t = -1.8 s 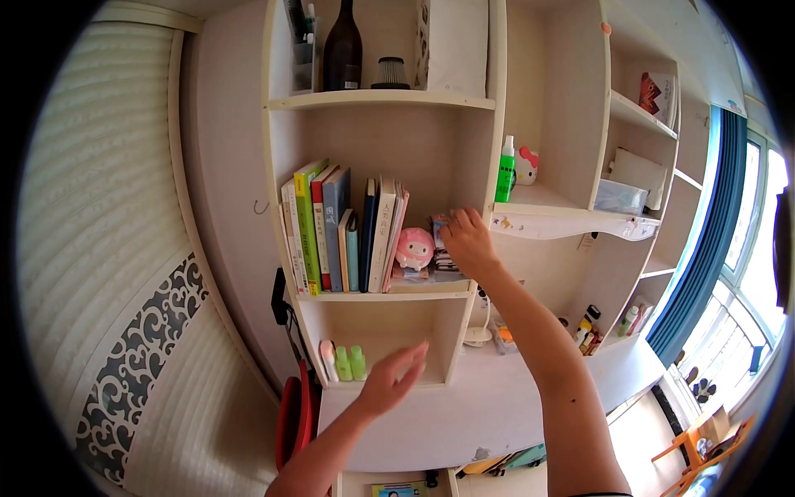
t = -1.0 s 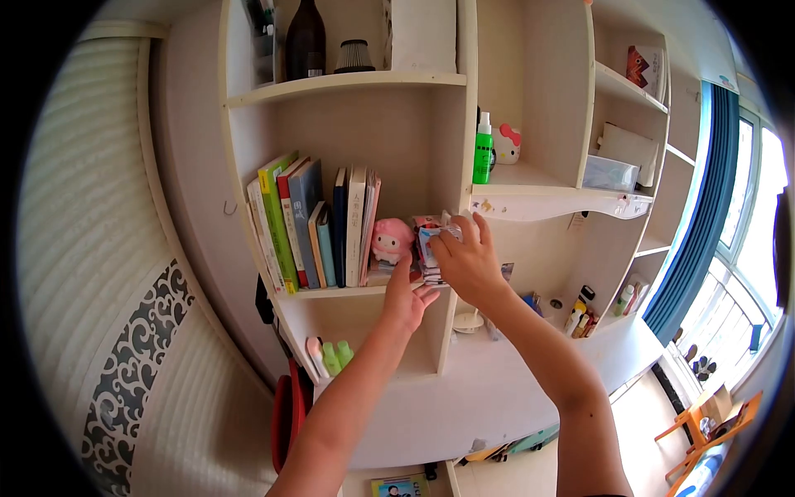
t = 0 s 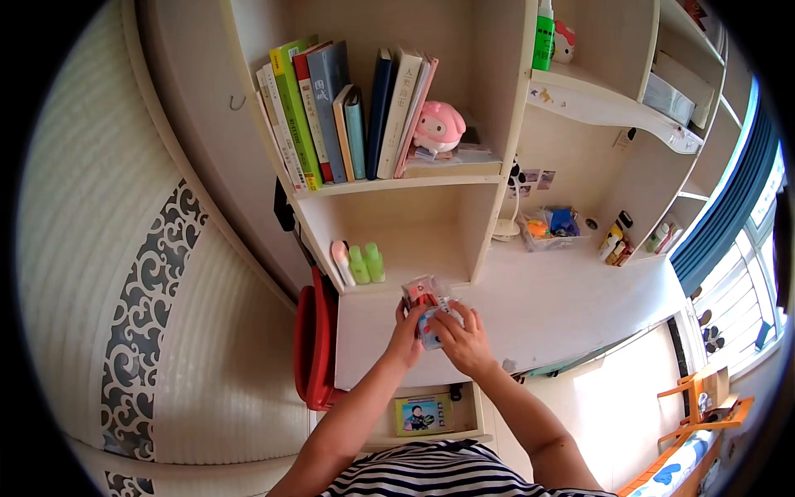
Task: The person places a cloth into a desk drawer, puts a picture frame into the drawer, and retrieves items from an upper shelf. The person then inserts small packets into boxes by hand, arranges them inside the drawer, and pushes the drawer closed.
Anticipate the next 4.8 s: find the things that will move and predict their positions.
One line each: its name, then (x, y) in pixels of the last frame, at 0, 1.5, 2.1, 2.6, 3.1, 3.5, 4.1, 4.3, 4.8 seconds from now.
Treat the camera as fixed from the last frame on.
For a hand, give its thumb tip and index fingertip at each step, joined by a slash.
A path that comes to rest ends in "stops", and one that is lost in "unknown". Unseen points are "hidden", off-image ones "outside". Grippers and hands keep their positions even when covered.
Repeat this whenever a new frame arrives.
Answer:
pink cartoon figurine: (439, 127) (458, 317) (439, 326) stops
clear plastic case: hidden (444, 295) (444, 295) (444, 295) (444, 295) (444, 295) (441, 294) (454, 295) (466, 367)
small light blue patterned packet: (430, 327) (405, 355) (397, 349) (395, 361) (406, 359) (470, 352) stops
red and black packet: (422, 297) (398, 331) (393, 323) (385, 330) (387, 327) (395, 323) stops
left hand: (419, 304)/(407, 293) (395, 331)/(379, 318) (394, 322)/(386, 314) (388, 333)/(364, 337) (384, 331)/(378, 336) (391, 326)/(387, 328) (378, 361)/(368, 357) (382, 367)/(378, 358) (447, 369)/(447, 354)
right hand: (443, 335)/(431, 317) (447, 315)/(457, 306) (435, 329)/(448, 310) (448, 299)/(446, 290) (418, 357)/(424, 356) (478, 347)/(480, 342) (458, 297)/(453, 282) (467, 297)/(469, 284) (481, 359)/(475, 348)

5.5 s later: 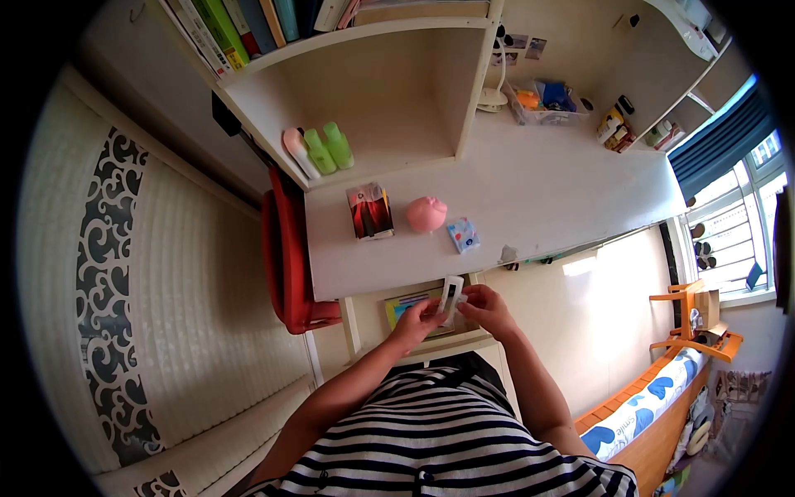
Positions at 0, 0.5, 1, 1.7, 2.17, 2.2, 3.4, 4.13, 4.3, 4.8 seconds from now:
small light blue patterned packet: (463, 235) (463, 235) (463, 235) (463, 235) (463, 235) (463, 235) (462, 272) (440, 309) stops
left hand: (444, 314)/(441, 298) (419, 324)/(418, 316) (408, 324)/(409, 316) (406, 325)/(408, 318) (418, 325)/(418, 318) (419, 325)/(419, 318) (435, 303)/(434, 297) (434, 316)/(429, 316) (433, 316)/(425, 316) (419, 319)/(412, 313)
right hand: (461, 302)/(464, 290) (457, 311)/(466, 297) (458, 313)/(467, 303) (459, 307)/(461, 305) (462, 304)/(464, 303) (463, 303)/(465, 303) (472, 275)/(476, 275) (449, 311)/(452, 319) (454, 308)/(454, 315) (430, 227)/(444, 185)

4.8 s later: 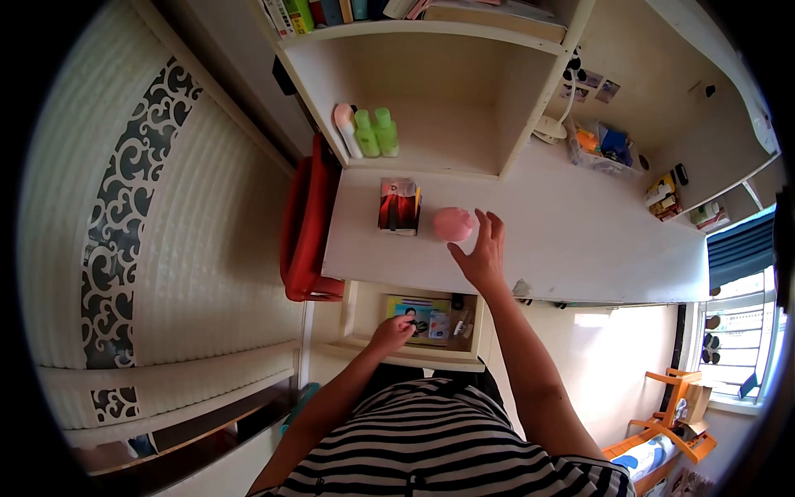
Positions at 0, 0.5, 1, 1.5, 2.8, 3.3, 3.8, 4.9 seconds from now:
pink cartoon figurine: (453, 225) (453, 235) (451, 245) (436, 246) (453, 183) (423, 152) stops
red and black packet: (399, 205) (399, 205) (399, 205) (399, 205) (399, 205) (399, 205) (399, 205) (390, 323)
left hand: (416, 325)/(413, 317) (405, 325)/(405, 314) (415, 322)/(415, 312) (410, 320)/(411, 310) (415, 289)/(415, 278) (391, 301)/(390, 289) (391, 275)/(392, 262) (368, 321)/(376, 311)
right hand: (454, 240)/(479, 203) (455, 252)/(452, 218) (449, 255)/(460, 217) (435, 261)/(449, 219) (450, 194)/(468, 174) (426, 158)/(437, 136) (409, 213)/(426, 218) (406, 316)/(407, 307)

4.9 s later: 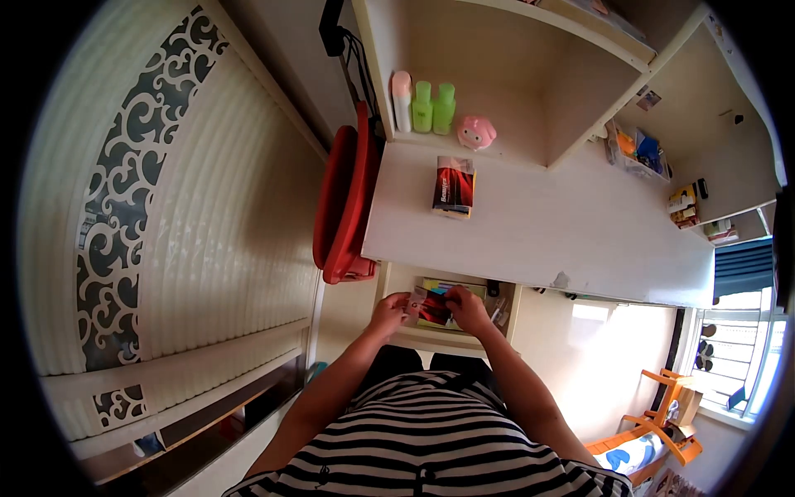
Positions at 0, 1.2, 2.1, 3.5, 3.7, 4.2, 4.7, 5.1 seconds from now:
red and black packet: (455, 186) (455, 186) (463, 187) (436, 305) (436, 306) (444, 310) stops
left hand: (406, 304)/(413, 293) (414, 297)/(412, 285) (427, 261)/(432, 251) (418, 297)/(417, 279) (419, 302)/(416, 288) (433, 268)/(439, 261) (445, 212)/(444, 200) (446, 203)/(443, 195)
right hand: (446, 300)/(448, 291) (477, 212)/(484, 205) (483, 201)/(484, 199) (454, 299)/(454, 294) (453, 303)/(452, 297) (477, 267)/(475, 259) (477, 211)/(480, 204) (475, 202)/(477, 203)

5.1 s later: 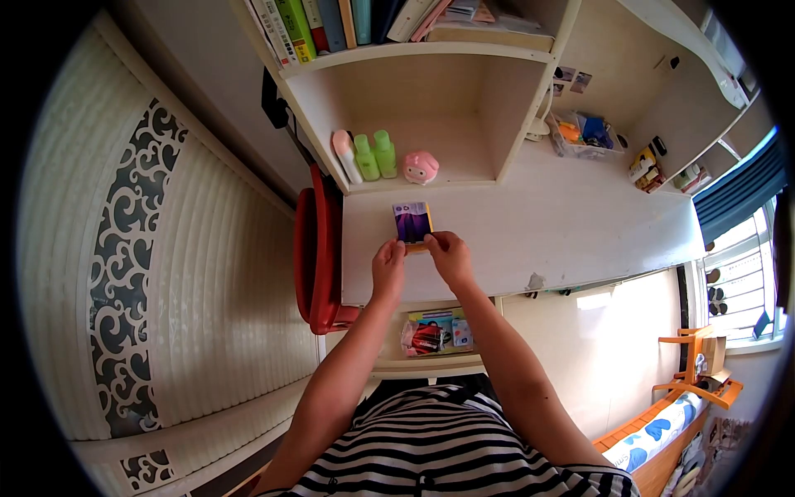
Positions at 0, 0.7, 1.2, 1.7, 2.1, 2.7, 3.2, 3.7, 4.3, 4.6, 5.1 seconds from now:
purple packet: (411, 222) (418, 291) (422, 337) (424, 337) (423, 338) (426, 339) stops
left hand: (403, 242)/(400, 235) (401, 299)/(400, 293) (408, 333)/(406, 334) (407, 332)/(405, 326) (409, 336)/(406, 335) (413, 338)/(412, 336) (408, 344)/(412, 340) (405, 341)/(408, 340) (399, 278)/(403, 263) (402, 284)/(405, 271) (403, 270)/(405, 259)
right hand: (428, 234)/(432, 235) (446, 286)/(443, 280) (442, 327)/(443, 317) (447, 334)/(448, 321) (441, 336)/(443, 319) (449, 337)/(448, 321) (448, 335)/(439, 321) (455, 333)/(445, 321) (432, 243)/(443, 241) (428, 241)/(437, 242) (444, 258)/(447, 256)

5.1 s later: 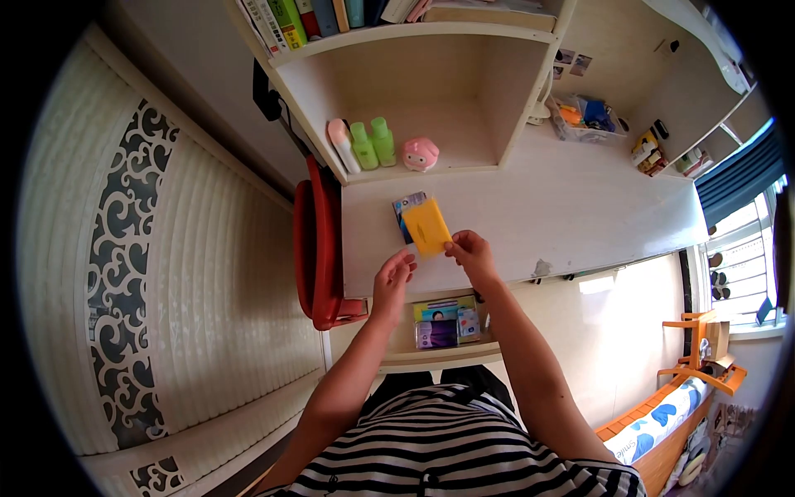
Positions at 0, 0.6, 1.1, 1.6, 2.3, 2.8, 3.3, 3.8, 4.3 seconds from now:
yellow packet: (427, 227) (441, 317) (439, 331) (442, 336) (442, 336) (442, 336) (442, 336) (442, 336) hidden
blue and black packet: (406, 211) (406, 211) (406, 211) (406, 211) (415, 217) (417, 219) (434, 280) (444, 326) (440, 331)
left hand: (406, 260)/(408, 248) (421, 318)/(421, 312) (419, 331)/(415, 333) (416, 326)/(415, 326) (407, 253)/(399, 230) (409, 252)/(404, 233) (412, 277)/(411, 268) (423, 325)/(421, 322) (417, 330)/(416, 327)
right hand: (447, 245)/(451, 244) (459, 309)/(459, 305) (457, 317)/(454, 313) (466, 315)/(464, 310) (428, 230)/(438, 226) (436, 231)/(440, 228) (459, 280)/(459, 272) (461, 316)/(463, 308) (459, 319)/(459, 309)

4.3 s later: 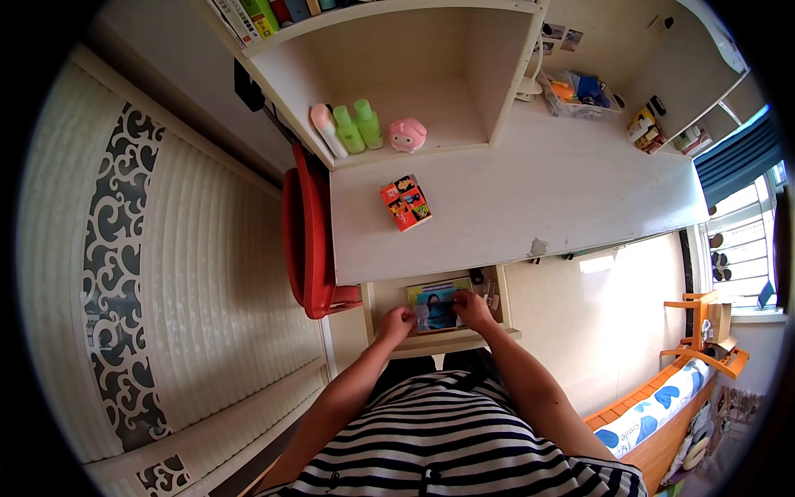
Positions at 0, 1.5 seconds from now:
left hand: (413, 315)/(411, 312) (400, 277)/(405, 273)
right hand: (455, 303)/(455, 292) (427, 218)/(435, 215)

